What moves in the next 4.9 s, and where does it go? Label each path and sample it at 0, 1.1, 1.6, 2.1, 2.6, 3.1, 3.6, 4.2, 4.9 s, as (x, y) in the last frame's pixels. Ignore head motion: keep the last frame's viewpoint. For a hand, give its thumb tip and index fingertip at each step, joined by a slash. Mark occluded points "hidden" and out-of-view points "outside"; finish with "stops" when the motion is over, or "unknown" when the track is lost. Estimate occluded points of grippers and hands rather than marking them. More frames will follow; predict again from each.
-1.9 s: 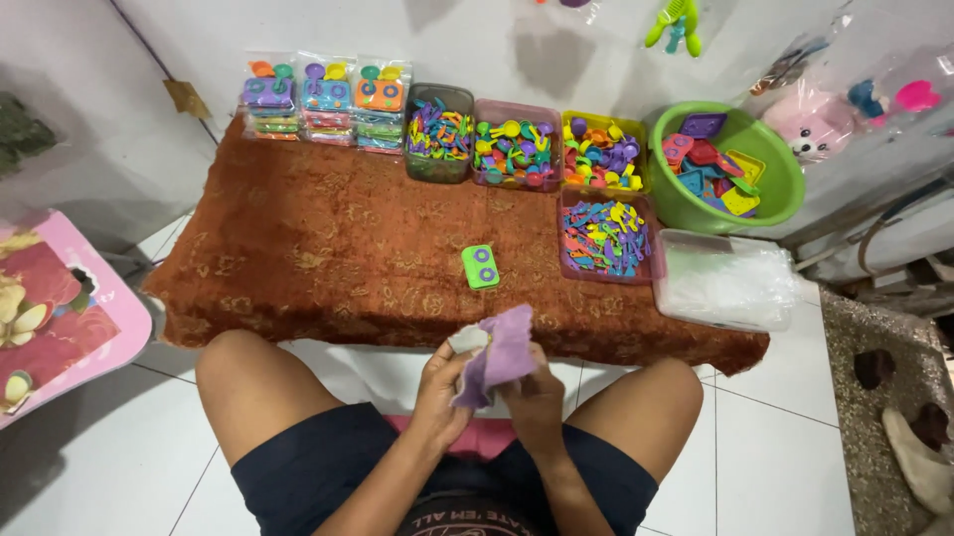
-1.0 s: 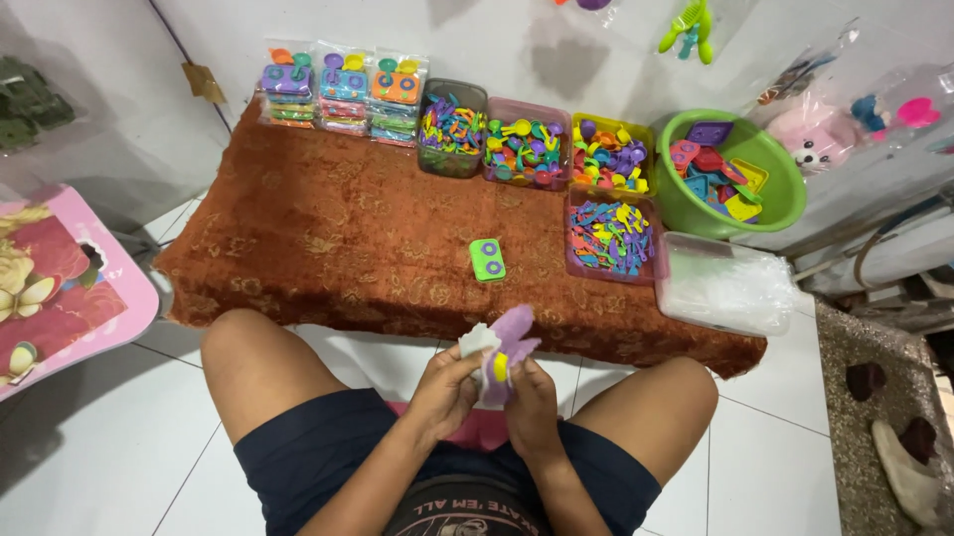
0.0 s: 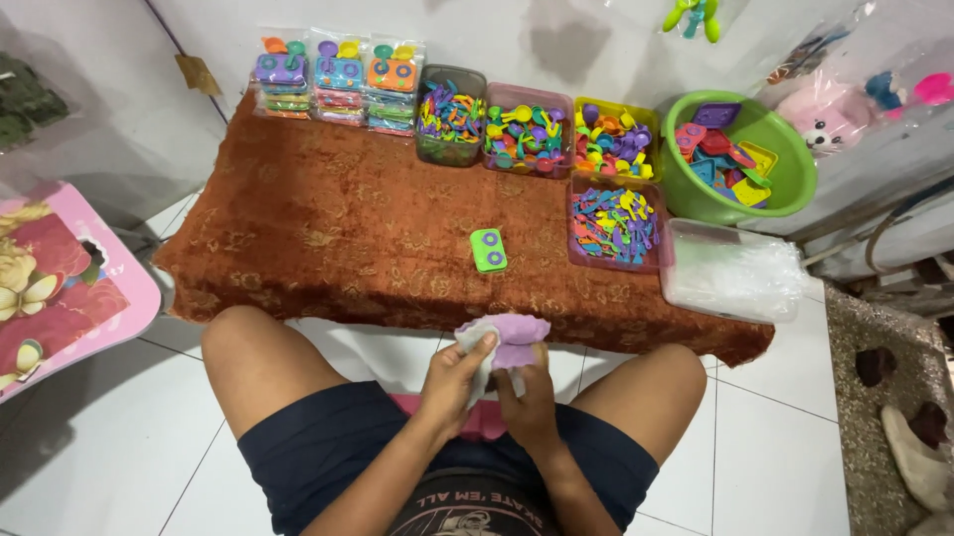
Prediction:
purple and white cloth: (504, 344) (503, 344) (504, 331) (495, 250) (502, 185) (492, 185) (489, 168) (497, 162) (497, 159)
yellow toy pan: hidden hidden hidden hidden (509, 194) hidden hidden hidden (481, 168)
left hand: (489, 341)/(500, 343) (484, 340)/(495, 359) (480, 334)/(485, 359) (489, 240)/(493, 247) (499, 179)/(503, 182) (485, 180)/(495, 180) (484, 175)/(490, 171) (495, 171)/(491, 160) (474, 144)/(480, 154)
right hand: (497, 375)/(498, 366) (490, 376)/(491, 350) (494, 361)/(498, 350) (501, 251)/(503, 269) (519, 159)/(505, 176) (501, 190)/(496, 195) (483, 186)/(492, 179) (490, 189)/(490, 174) (544, 158)/(538, 139)

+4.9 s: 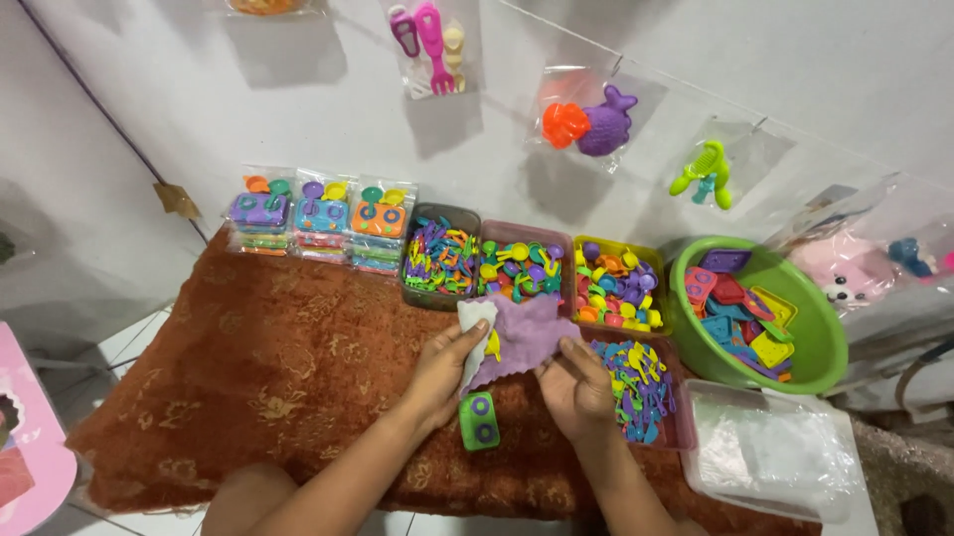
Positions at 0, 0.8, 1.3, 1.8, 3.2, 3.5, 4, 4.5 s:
purple and white cloth: (511, 337) (491, 339) (497, 343) (501, 352) (505, 357) (512, 352) (499, 364) (493, 349)
left hand: (486, 323)/(492, 327) (492, 338)/(496, 335) (497, 339)/(496, 335) (490, 332)/(495, 336) (483, 329)/(491, 349) (493, 335)/(500, 346) (491, 332)/(498, 351) (487, 345)/(498, 350)
right hand: (564, 338)/(555, 315) (507, 372)/(511, 333) (506, 386)/(515, 328) (512, 371)/(515, 356) (516, 353)/(514, 370) (531, 350)/(522, 355) (499, 371)/(506, 365) (504, 368)/(500, 367)

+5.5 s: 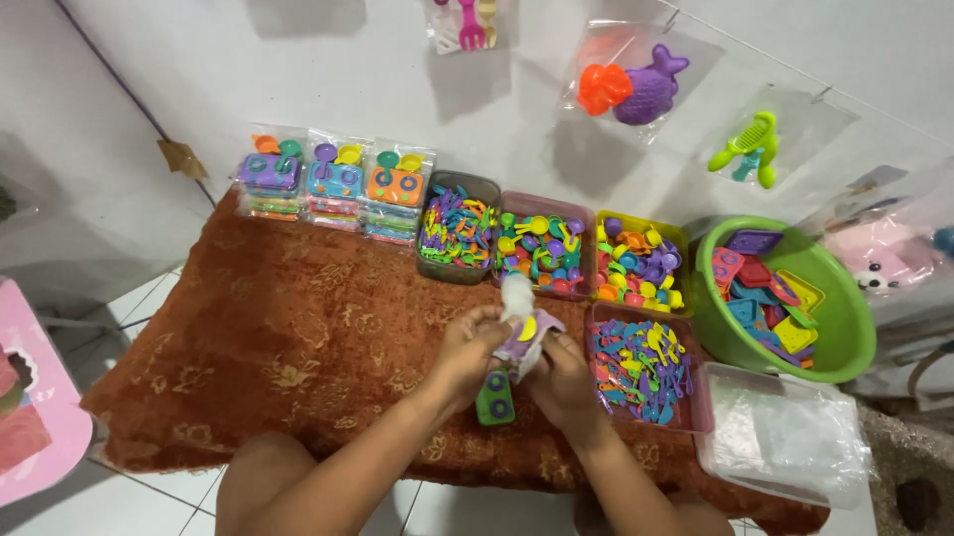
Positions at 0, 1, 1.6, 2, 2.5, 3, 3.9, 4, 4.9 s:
purple and white cloth: (523, 328) (527, 323) (532, 325) (541, 339) (550, 334) (533, 333) (526, 339) (524, 335) (469, 298)
left hand: (517, 318)/(508, 314) (532, 326)/(515, 305) (527, 330)/(519, 306) (542, 345)/(536, 311) (555, 353)/(555, 315) (523, 313)/(529, 305) (525, 316)/(526, 313) (516, 308)/(516, 307) (407, 272)/(435, 267)
right hand: (538, 323)/(533, 348) (529, 336)/(525, 346) (535, 341)/(527, 339) (544, 352)/(544, 356) (547, 340)/(551, 351) (542, 346)/(533, 344) (552, 329)/(548, 325) (553, 328)/(556, 310) (538, 339)/(545, 330)

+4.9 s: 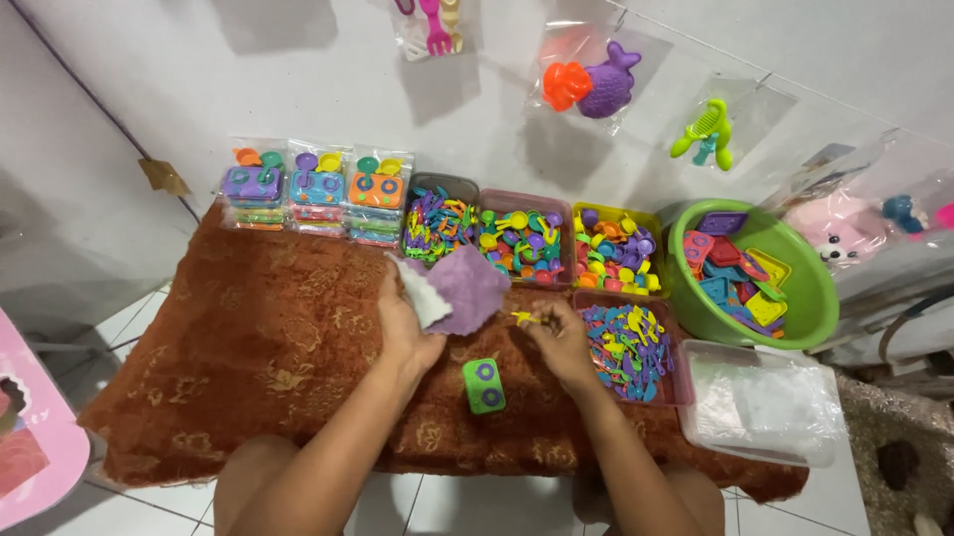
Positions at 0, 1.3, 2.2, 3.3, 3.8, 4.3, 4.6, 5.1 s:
purple and white cloth: (453, 290) (443, 269) (502, 309) (494, 305) (503, 302) (511, 306) (509, 311) (508, 315)
yellow toy pan: (523, 317) (503, 356) stops
teal toy pan: hidden (531, 257) (508, 305) hidden (496, 298) hidden hidden hidden
left hand: (391, 269)/(419, 263) (434, 252)/(440, 258) (491, 292)/(491, 284) (499, 303)/(487, 323) (450, 273)/(487, 285) (484, 303)/(493, 297) (499, 319)/(495, 303) (501, 320)/(498, 304)
right hand: (523, 326)/(529, 316) (531, 274)/(537, 270) (518, 322)/(521, 304) (514, 332)/(509, 313) (521, 312)/(517, 294) (533, 311)/(529, 301) (514, 317)/(519, 289) (525, 324)/(511, 320)

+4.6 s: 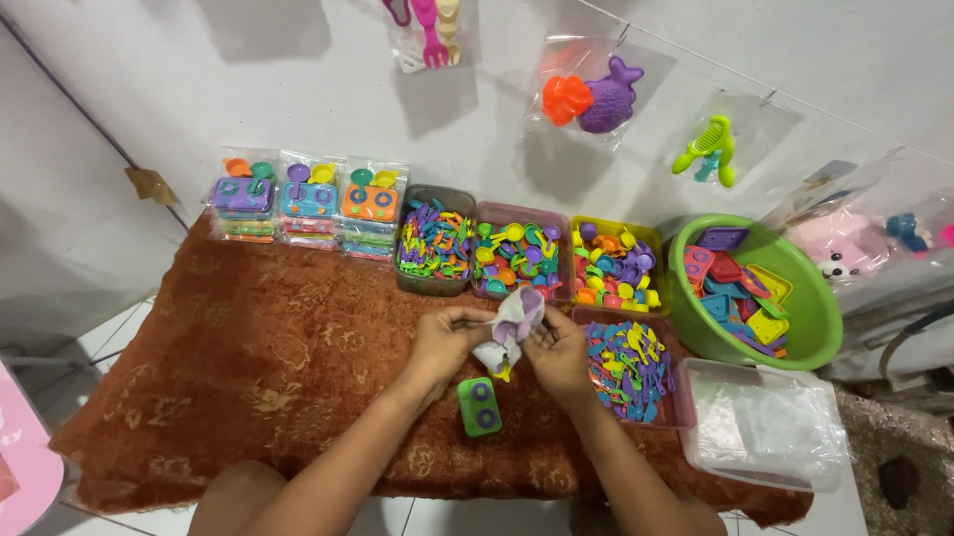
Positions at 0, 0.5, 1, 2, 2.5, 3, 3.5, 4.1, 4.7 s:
teal toy pan: hidden hidden hidden hidden hidden hidden (515, 313) (508, 332) (508, 328)
left hand: (499, 335)/(495, 318) (502, 336)/(499, 319) (502, 343)/(497, 319) (497, 335)/(493, 336) (495, 334)/(495, 330) (499, 333)/(498, 327) (499, 326)/(489, 321) (498, 325)/(488, 316) (492, 316)/(484, 317)
right hand: (515, 332)/(520, 304) (526, 340)/(512, 336) (515, 341)/(518, 310) (517, 342)/(513, 343) (514, 341)/(509, 323) (526, 341)/(514, 344) (522, 319)/(518, 295) (529, 314)/(530, 335) (550, 323)/(526, 311)

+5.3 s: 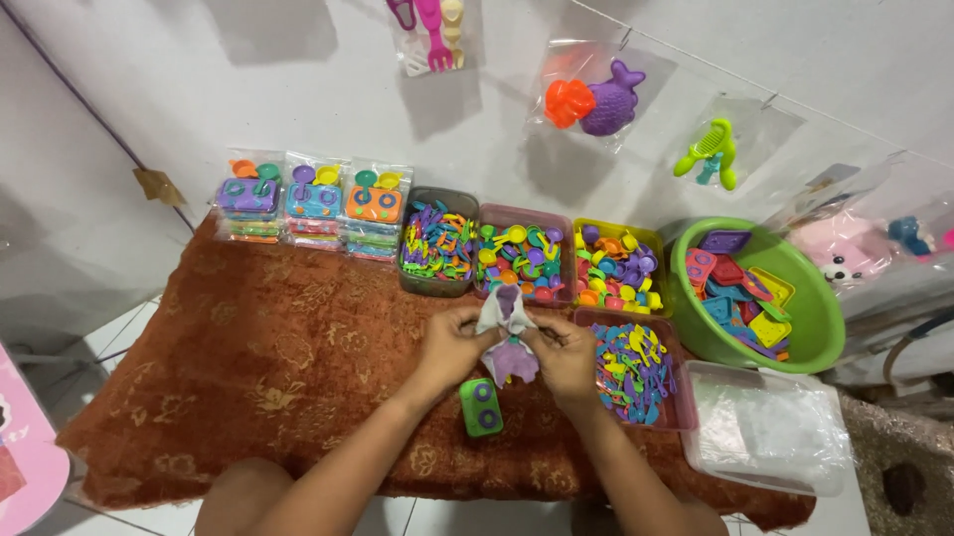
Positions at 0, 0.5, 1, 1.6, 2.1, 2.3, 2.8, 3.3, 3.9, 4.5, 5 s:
teal toy pan: (511, 338) (511, 313) (515, 319) (519, 326) (512, 309) (505, 303) (503, 306) (516, 309) (505, 299) (512, 304) (515, 308)
left hand: (507, 335)/(498, 320) (504, 318)/(499, 310) (506, 324)/(500, 344) (514, 347)/(512, 349) (507, 327)/(506, 335) (508, 325)/(507, 330) (507, 333)/(512, 344) (527, 333)/(498, 362) (518, 325)/(506, 356) (511, 331)/(505, 338) (508, 340)/(495, 350)
right hand: (523, 333)/(525, 314) (524, 332)/(524, 302) (527, 329)/(525, 296) (538, 317)/(526, 299) (537, 326)/(530, 304) (520, 328)/(517, 299) (523, 322)/(520, 306) (523, 315)/(505, 307) (528, 319)/(522, 315) (550, 306)/(555, 287) (523, 319)/(522, 314)

